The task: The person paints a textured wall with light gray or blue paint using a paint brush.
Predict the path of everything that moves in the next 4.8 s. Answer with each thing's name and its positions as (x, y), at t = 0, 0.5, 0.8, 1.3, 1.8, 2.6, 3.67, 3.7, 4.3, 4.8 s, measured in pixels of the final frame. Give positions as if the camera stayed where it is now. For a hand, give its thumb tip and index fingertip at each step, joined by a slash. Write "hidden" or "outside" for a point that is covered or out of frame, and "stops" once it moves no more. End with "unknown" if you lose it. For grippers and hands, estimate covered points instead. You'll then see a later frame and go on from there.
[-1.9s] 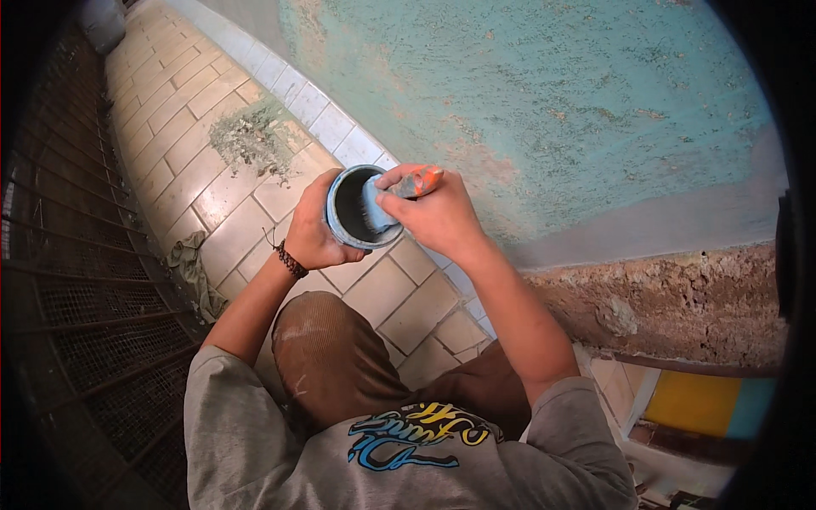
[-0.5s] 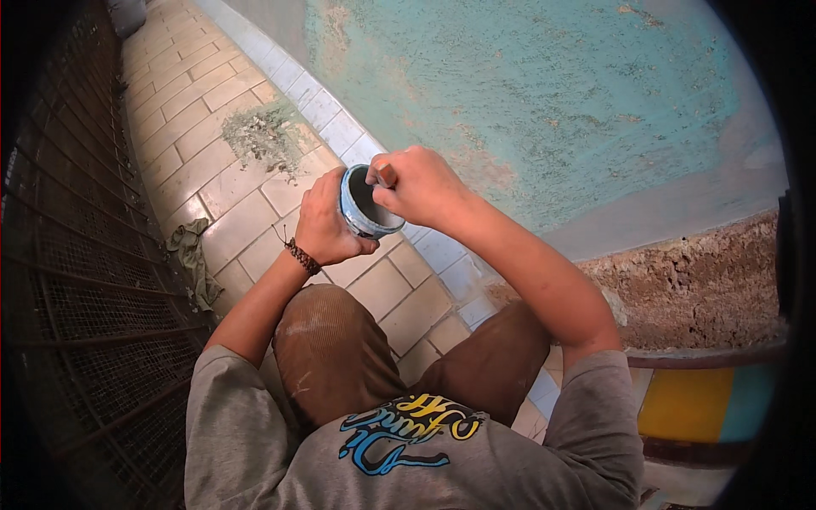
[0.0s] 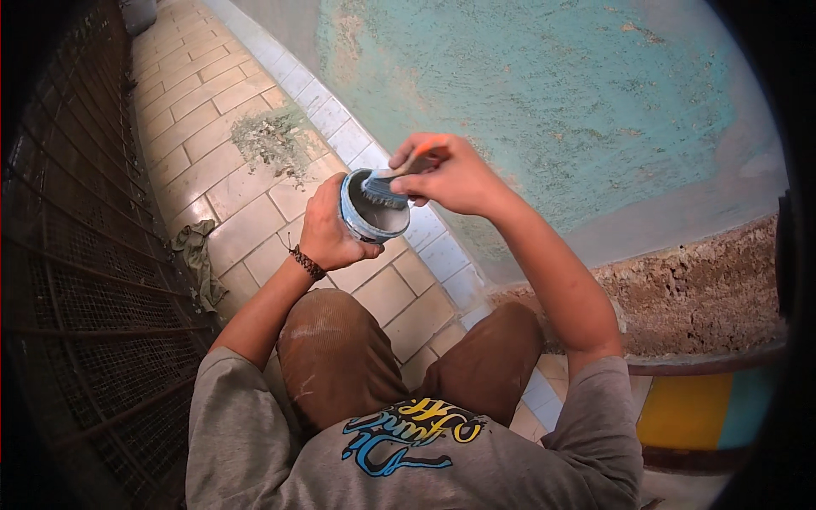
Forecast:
small blue paint tub: (374, 208) (369, 212) (368, 215) (359, 217) (363, 215) (378, 220) (368, 206) (366, 210) (300, 230) (292, 247)
blue paint brush with orange-tipped handle: (396, 175) (397, 192) (383, 184) (363, 194) (372, 185) (401, 210) (473, 201) (472, 203) (524, 265) (723, 198)
left hand: (375, 244)/(355, 178) (373, 246)/(355, 180) (369, 243)/(354, 180) (369, 244)/(354, 180) (367, 244)/(347, 179) (375, 252)/(363, 187) (370, 244)/(343, 187) (367, 246)/(340, 191) (310, 247)/(269, 227) (299, 246)/(263, 231)
right hand: (392, 189)/(398, 178) (389, 206)/(385, 193) (385, 195)/(381, 186) (376, 200)/(372, 195) (384, 193)/(376, 184) (403, 218)/(406, 213) (510, 198)/(491, 196) (509, 202)/(489, 201) (561, 261)/(545, 261) (718, 190)/(723, 172)

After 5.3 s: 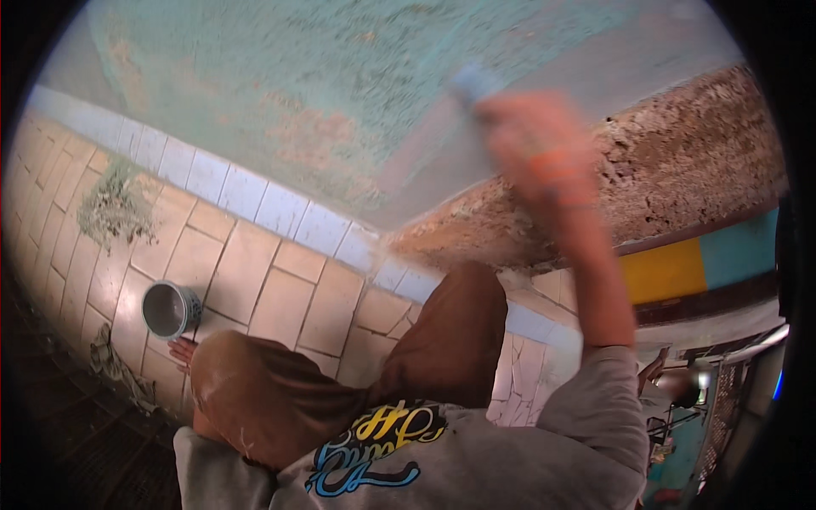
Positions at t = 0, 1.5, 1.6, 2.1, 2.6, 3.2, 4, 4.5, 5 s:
blue paint brush with orange-tipped handle: (504, 117) (354, 243) (361, 231) (341, 239) (327, 227) (309, 225) (303, 199) (356, 240) (374, 232)
left hand: (193, 332)/(165, 337) (215, 357)/(181, 344) (214, 347)/(182, 334) (236, 359)/(184, 346) (240, 361)/(183, 351) (251, 355)/(209, 337) (269, 353)/(238, 294) (269, 350)/(240, 290) (273, 208)/(252, 208)
right hand: (507, 132)/(498, 106) (361, 258)/(347, 246) (368, 243)/(354, 232) (349, 246)/(335, 236) (330, 237)/(319, 224) (311, 239)/(302, 228) (301, 211)/(296, 205) (362, 253)/(352, 242) (378, 254)/(370, 239)

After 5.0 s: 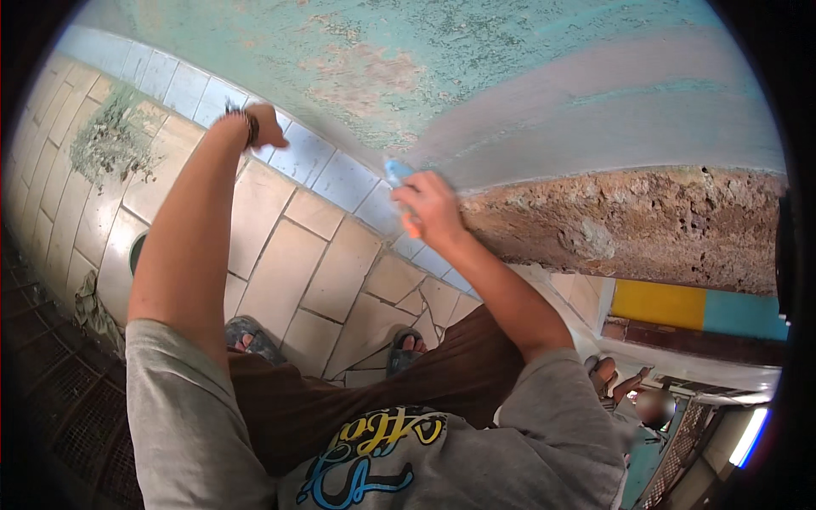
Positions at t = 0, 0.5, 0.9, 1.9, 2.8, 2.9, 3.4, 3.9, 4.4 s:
blue paint brush with orange-tipped handle: (403, 194) (483, 192) (408, 211) hidden hidden (634, 42) hidden hidden hidden
left hand: (285, 148)/(260, 146) (225, 185)/(205, 184) (237, 174)/(218, 169) (209, 188)/(190, 173) (223, 172)/(207, 155) (220, 171)/(202, 157) (224, 167)/(208, 154) (211, 173)/(195, 159) (186, 182)/(172, 176)
right hand: (403, 220)/(398, 202) (471, 215)/(477, 194) (402, 225)/(401, 218) unknown

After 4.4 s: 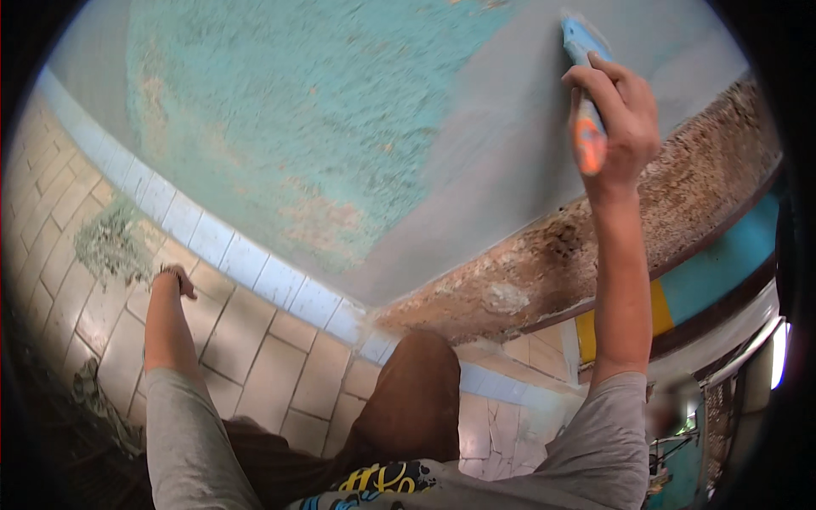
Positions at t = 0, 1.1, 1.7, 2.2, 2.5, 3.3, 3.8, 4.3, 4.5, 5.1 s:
blue paint brush with orange-tipped handle: (583, 83) (526, 141) (458, 125) (453, 75) outside (365, 234) (378, 245) (427, 217) (357, 284) (343, 293)
left hand: (191, 299)/(178, 292) (210, 298)/(196, 286) (204, 294)/(189, 286) (216, 294)/(205, 284) (213, 297)/(199, 291) (206, 286)/(194, 278) (227, 284)/(213, 274) (234, 286)/(222, 274) (237, 292)/(223, 280) (219, 294)/(205, 282)
right hand: (574, 92)/(571, 84) (521, 154)/(517, 149) (454, 136)/(448, 129) (456, 97)/(449, 85) outside (373, 225)/(373, 225) (375, 253)/(372, 250) (416, 223)/(419, 219) (361, 291)/(362, 289) (343, 310)/(343, 301)

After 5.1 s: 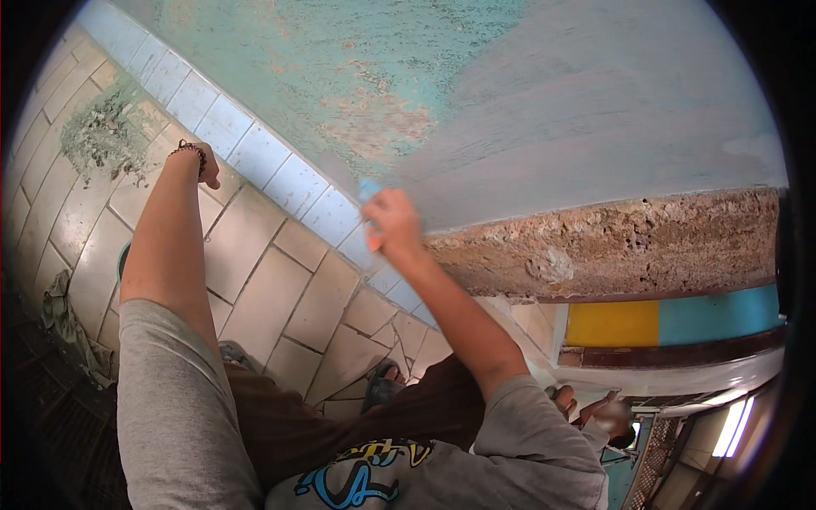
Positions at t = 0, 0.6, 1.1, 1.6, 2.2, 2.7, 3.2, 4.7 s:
blue paint brush with orange-tipped handle: (371, 209) (371, 206) (374, 203) (354, 213) (353, 191) (351, 213) (423, 218) (349, 188)
left hand: (214, 190)/(200, 174) (214, 190)/(193, 185) (221, 185)/(199, 182) (227, 188)/(209, 180) (209, 187)/(207, 176) (216, 169)/(210, 166) (208, 175)/(206, 166) (186, 173)/(183, 167)
right hand: (366, 229)/(370, 219) (371, 218)/(365, 215) (373, 225)/(367, 212) (355, 216)/(355, 214) (353, 199)/(354, 198) (347, 229)/(348, 221) (404, 230)/(414, 223) (354, 204)/(346, 197)

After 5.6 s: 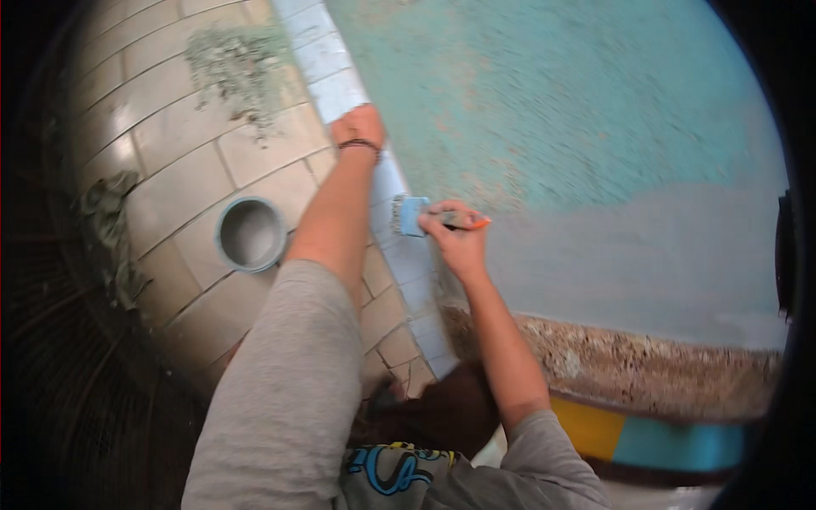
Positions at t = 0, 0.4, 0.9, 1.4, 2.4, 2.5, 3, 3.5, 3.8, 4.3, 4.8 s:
small blue paint tub: (251, 235) (251, 235) (251, 235) (254, 252) (262, 234) (261, 234) (265, 232) (256, 235) stops
blue paint brush with orange-tipped handle: (433, 218) (383, 205) (312, 151) (357, 157) (338, 182) (332, 194) (328, 200) (324, 204) (323, 205) (328, 203) (315, 213)
left hand: (368, 123)/(366, 123) (300, 101)/(284, 97) (169, 227)/(159, 178) (251, 292)/(210, 211) (275, 261)/(258, 201) (273, 260)/(257, 200) (274, 255)/(261, 196) (267, 257)/(251, 197) (266, 255)/(250, 195) (269, 254)/(257, 196) (268, 252)/(258, 195)
right hand: (426, 220)/(431, 219) (384, 197)/(389, 192) (310, 138)/(314, 131) (358, 146)/(364, 140) (336, 174)/(345, 167) (329, 188)/(336, 178) (332, 194)/(335, 185) (328, 195)/(329, 185) (326, 198)/(326, 187) (333, 196)/(333, 186) (324, 202)/(326, 190)

